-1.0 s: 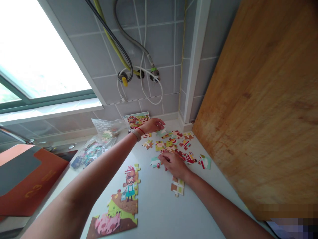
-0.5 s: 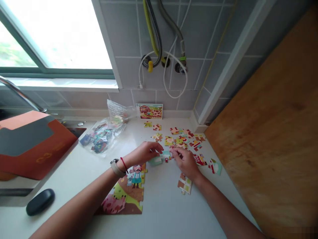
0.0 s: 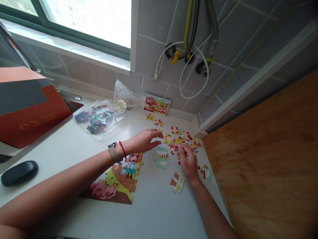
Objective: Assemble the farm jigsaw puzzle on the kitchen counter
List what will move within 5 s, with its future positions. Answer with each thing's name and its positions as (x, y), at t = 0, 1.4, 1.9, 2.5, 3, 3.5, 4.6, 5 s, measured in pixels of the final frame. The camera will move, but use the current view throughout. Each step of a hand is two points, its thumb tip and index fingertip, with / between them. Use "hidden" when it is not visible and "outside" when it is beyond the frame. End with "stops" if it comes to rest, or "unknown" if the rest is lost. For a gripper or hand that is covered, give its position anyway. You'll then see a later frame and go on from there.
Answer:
mint green sky puzzle piece: (161, 162) (162, 162) (188, 141) (185, 134) (186, 134) stops
left hand: (161, 144)/(164, 141) (154, 153)/(160, 145) (154, 151)/(159, 151) (154, 169)/(160, 170) (154, 169)/(160, 169) stops
right hand: (181, 145)/(174, 146) (163, 166)/(165, 159) (188, 143)/(190, 139) (186, 137)/(183, 133) (178, 149)/(177, 139) (184, 146)/(182, 139) (153, 138)/(157, 128) (177, 123)/(176, 123)

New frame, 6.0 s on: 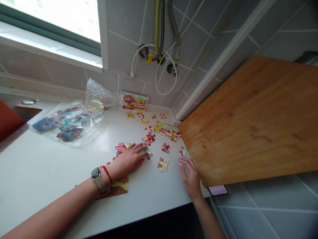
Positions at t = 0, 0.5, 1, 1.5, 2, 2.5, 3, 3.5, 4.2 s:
green puzzle piece with tractor body: hidden hidden (176, 138) (175, 137) (158, 147) (147, 160) (146, 162) (148, 164) (148, 164)
brown and cream puzzle piece: (163, 164) (163, 164) (158, 157) (159, 154) stops
left hand: (143, 158)/(149, 156) (143, 158)/(150, 158) (144, 157)/(149, 156) (142, 155)/(148, 155) (138, 151)/(146, 150) (139, 155)/(147, 155) (138, 157)/(148, 159) (138, 158)/(143, 165) (145, 171)/(150, 157)
right hand: (181, 164)/(177, 160) (175, 170)/(172, 165) (157, 156)/(150, 149) (172, 139)/(172, 133) (157, 151)/(157, 144) (151, 167)/(148, 156) (151, 165)/(148, 160) (162, 145)/(160, 144) (168, 141)/(167, 141)

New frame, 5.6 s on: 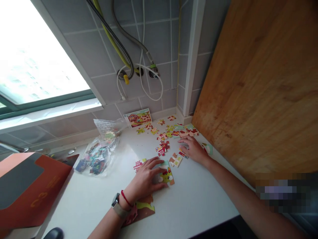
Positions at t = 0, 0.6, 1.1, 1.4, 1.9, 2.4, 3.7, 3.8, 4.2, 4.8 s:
green puzzle piece with tractor body: (168, 178) (168, 178) (168, 178) (168, 178) (168, 178) (168, 178) (168, 178) (168, 178) (168, 178) (165, 172)
yellow-green puzzle piece: (170, 129) (170, 129) (170, 129) (170, 127) (173, 161) (173, 182) (167, 183) stops
left hand: (167, 185)/(167, 171) (169, 186)/(168, 172) (167, 189)/(167, 172) (167, 189)/(167, 171) (166, 181)/(165, 166) (165, 180)/(165, 166) (153, 172)/(165, 165) (151, 172)/(165, 165) (151, 170)/(163, 163) (170, 197)/(166, 176)
right hand: (181, 145)/(177, 142) (167, 145)/(165, 138) (170, 131)/(169, 124) (169, 131)/(170, 125) (170, 164)/(169, 153) (175, 194)/(170, 174) (174, 187)/(166, 184) (174, 188)/(166, 185) (173, 188)/(166, 187) (173, 184)/(169, 173)

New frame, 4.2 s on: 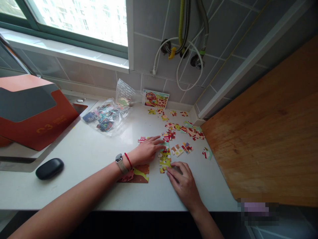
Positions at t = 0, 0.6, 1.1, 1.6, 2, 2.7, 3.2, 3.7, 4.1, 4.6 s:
mint puzzle piece with red tractor top: (166, 147) (167, 147) (165, 146) (165, 146) (166, 146) (168, 145) stops
green puzzle piece with tractor body: (165, 155) (167, 156) (166, 156) (165, 156) (165, 156) (168, 154) (171, 155) stops
yellow-green puzzle piece: (165, 166) (164, 165) (161, 162) (158, 150) (160, 145) (161, 141) (161, 142) (165, 149) (166, 153) (164, 155)
left hand: (154, 150)/(167, 149) (165, 177)/(166, 160) (163, 172)/(162, 158) (154, 156)/(159, 150) (156, 149)/(160, 146) (156, 145)/(160, 143) (157, 146)/(160, 145) (160, 154)/(164, 150) (162, 158)/(166, 153) (167, 176)/(174, 162)
right hand: (171, 172)/(165, 168) (171, 168)/(171, 159) (167, 148)/(161, 144) (168, 152)/(164, 151) (167, 155)/(164, 147) (169, 160)/(167, 148) (172, 160)/(169, 147) (173, 150)/(171, 142) (180, 140)/(182, 132) (189, 138)/(194, 131)

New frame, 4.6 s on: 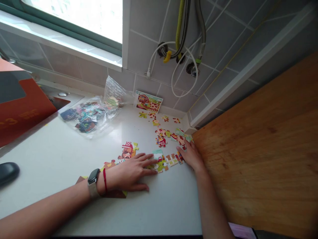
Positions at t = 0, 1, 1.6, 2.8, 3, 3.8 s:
mint green sky puzzle piece: (180, 132) (180, 132) (180, 132) (176, 137) (178, 137) (152, 146)
yellow-green puzzle piece: (147, 167) (143, 172) stops
left hand: (148, 190)/(159, 174) (148, 186)/(156, 173) (152, 180)/(157, 169) (150, 179)/(155, 171) (149, 181)/(155, 171) (149, 153)/(152, 143)
right hand: (178, 147)/(184, 139) (181, 144)/(185, 140) (175, 145)/(175, 139) (172, 139)/(177, 132) (173, 138)/(177, 131) (156, 148)/(161, 148)

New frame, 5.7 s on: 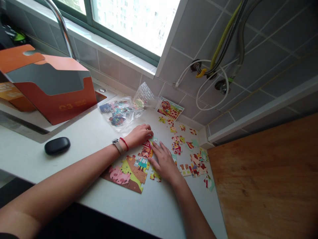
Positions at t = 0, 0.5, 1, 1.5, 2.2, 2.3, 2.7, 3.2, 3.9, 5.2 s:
red barn puzzle piece: (177, 149) (177, 149) (177, 149) (179, 150) (167, 156) (164, 158) (153, 138) (143, 136) (143, 138) (141, 141)
left hand: (151, 136)/(152, 137) (153, 137)/(153, 137) (150, 124)/(150, 129) (155, 133)/(153, 136) (163, 146)/(164, 141) (167, 151)/(166, 142) (156, 136)/(153, 132) (143, 132)/(143, 132) (143, 133)/(141, 133) (139, 144)/(140, 139)
right hand: (149, 158)/(149, 145) (167, 150)/(166, 143) (181, 146)/(179, 143) (177, 150)/(181, 144) (172, 152)/(172, 141) (168, 154)/(169, 143) (175, 148)/(173, 146) (170, 150)/(166, 150) (168, 151)/(164, 152) (165, 152)/(162, 152)

